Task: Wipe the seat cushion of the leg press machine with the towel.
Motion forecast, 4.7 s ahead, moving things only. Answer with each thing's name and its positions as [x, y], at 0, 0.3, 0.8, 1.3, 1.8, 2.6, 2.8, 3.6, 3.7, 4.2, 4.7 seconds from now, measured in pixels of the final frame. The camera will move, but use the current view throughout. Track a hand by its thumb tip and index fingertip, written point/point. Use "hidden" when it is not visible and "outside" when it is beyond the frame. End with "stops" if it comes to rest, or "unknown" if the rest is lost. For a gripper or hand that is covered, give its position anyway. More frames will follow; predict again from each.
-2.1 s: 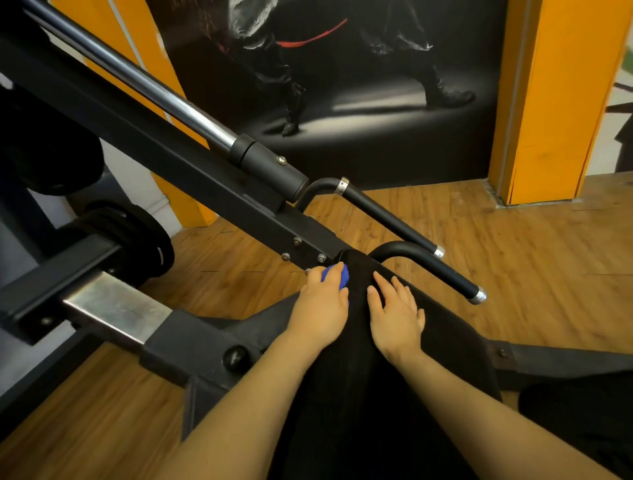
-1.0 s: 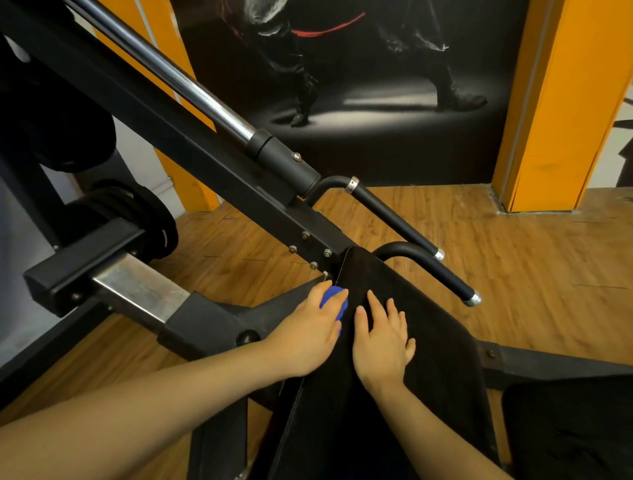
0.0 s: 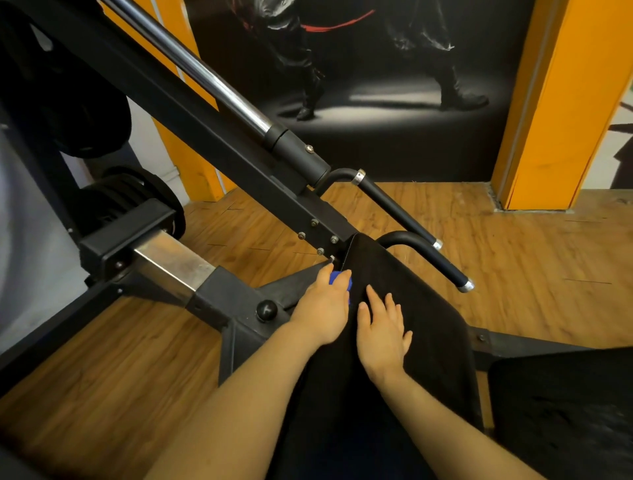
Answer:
blue and black towel: [340, 280] [339, 282] [323, 328] [328, 316] [318, 341] [304, 383] [316, 360] [291, 434] [294, 412] outside outside
left hand: [346, 294]/[347, 266] [343, 291]/[346, 267] [328, 335]/[334, 301] [328, 329]/[333, 288] [333, 355]/[326, 313] [313, 397]/[313, 348] [319, 372]/[322, 329] [297, 441]/[306, 381] [302, 423]/[310, 366] outside/[291, 427] outside/[283, 453]
right hand: [364, 302]/[371, 283] [360, 332]/[366, 310] [360, 332]/[366, 310] [359, 332]/[366, 309] [358, 367]/[366, 337] [346, 420]/[352, 380] [346, 433]/[350, 391] [347, 436]/[353, 393] [347, 438]/[351, 394] [346, 441]/[350, 397] [346, 440]/[356, 395]

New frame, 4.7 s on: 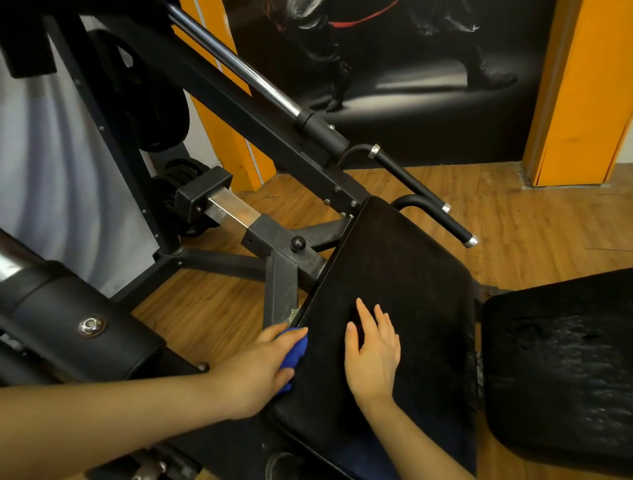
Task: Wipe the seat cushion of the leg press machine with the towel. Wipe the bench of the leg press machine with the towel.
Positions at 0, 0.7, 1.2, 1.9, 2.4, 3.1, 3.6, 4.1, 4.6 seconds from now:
blue and black towel: [294, 353] [367, 296] [348, 298] [418, 295] outside hidden outside hidden outside
left hand: [295, 362]/[308, 316] [365, 310]/[376, 274] [332, 321]/[325, 276] [364, 296]/[357, 262] outside outside outside outside outside
right hand: [352, 321]/[362, 296] [400, 327]/[410, 305] [360, 287]/[367, 270] [417, 302]/[425, 277] outside unknown

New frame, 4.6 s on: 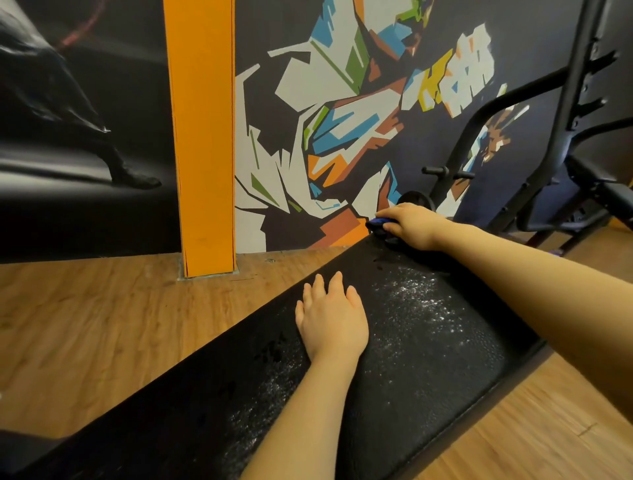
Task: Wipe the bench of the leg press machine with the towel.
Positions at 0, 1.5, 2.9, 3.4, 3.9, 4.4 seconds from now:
blue and black towel: [380, 227] [402, 225] [381, 255] [382, 264] [391, 272] [380, 262]
right hand: [384, 222]/[376, 215] [412, 228]/[394, 211] [385, 252]/[370, 241] [385, 259]/[370, 247] [396, 269]/[379, 255] [381, 259]/[363, 240]

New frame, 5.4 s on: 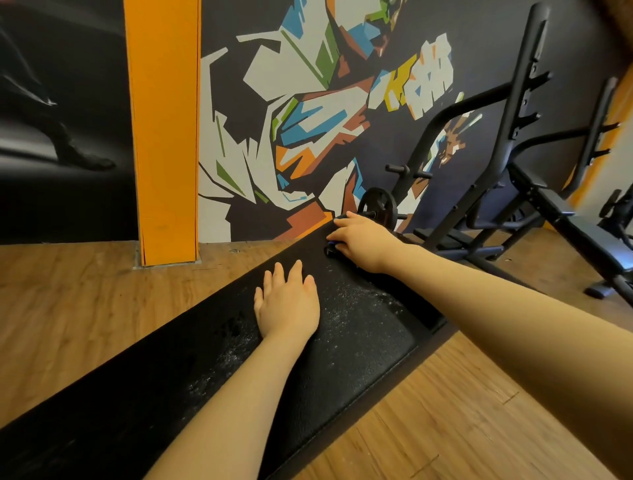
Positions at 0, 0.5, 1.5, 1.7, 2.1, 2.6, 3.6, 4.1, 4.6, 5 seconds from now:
blue and black towel: [335, 249] [368, 276] [369, 258] [367, 254] [424, 276] [401, 242] [291, 242] [316, 261] [300, 250] [326, 272]
left hand: [306, 272]/[293, 255] [305, 273]/[293, 255] [304, 273]/[292, 255] [305, 274]/[293, 255] [305, 273]/[292, 255] [305, 274]/[293, 255] [282, 279]/[274, 259] stops
right hand: [334, 243]/[325, 234] [364, 280]/[354, 259] [371, 259]/[359, 241] [369, 253]/[358, 240] [429, 282]/[406, 262] [400, 243]/[388, 233] [286, 235]/[287, 232] [315, 263]/[307, 247] [304, 250]/[295, 242] [328, 275]/[313, 259]

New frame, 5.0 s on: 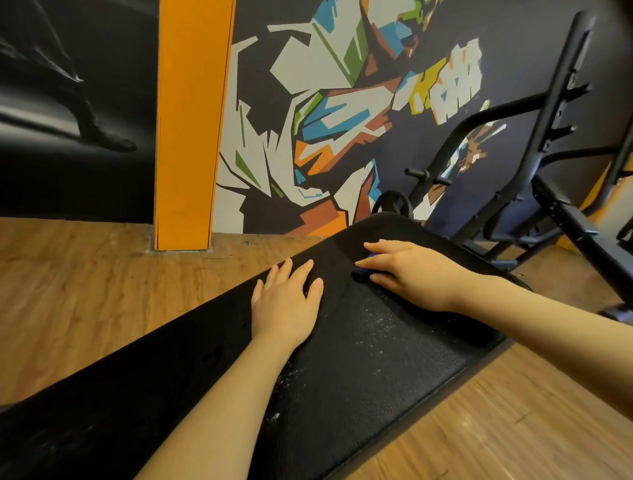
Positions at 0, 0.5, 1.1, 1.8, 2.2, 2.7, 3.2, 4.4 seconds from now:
blue and black towel: [366, 270] [356, 266] [366, 281] [408, 287] [394, 282] [391, 281] [403, 313] [369, 289]
right hand: [369, 273]/[351, 256] [365, 264]/[348, 249] [362, 275]/[347, 262] [405, 301]/[387, 262] [403, 283]/[377, 267] [369, 287]/[364, 249] [385, 316]/[364, 285] [356, 287]/[345, 263]

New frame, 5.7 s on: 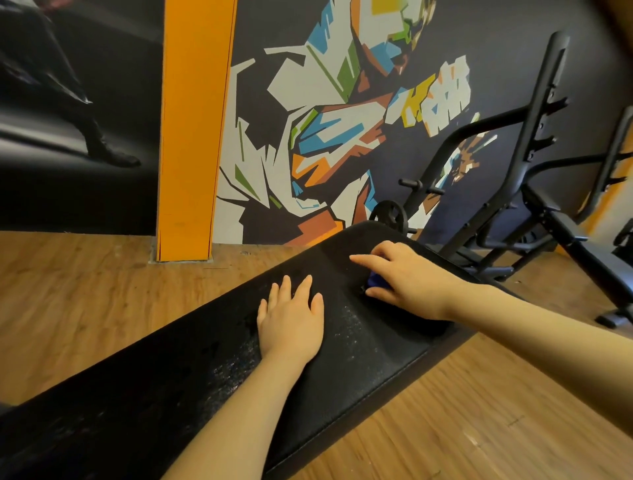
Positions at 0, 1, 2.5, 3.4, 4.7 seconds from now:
blue and black towel: [376, 283] [372, 218] [403, 229] [430, 243] [446, 253]
right hand: [363, 286]/[348, 251] [367, 213]/[366, 217] [395, 230]/[384, 226] [421, 246]/[405, 237] [430, 258]/[417, 248]

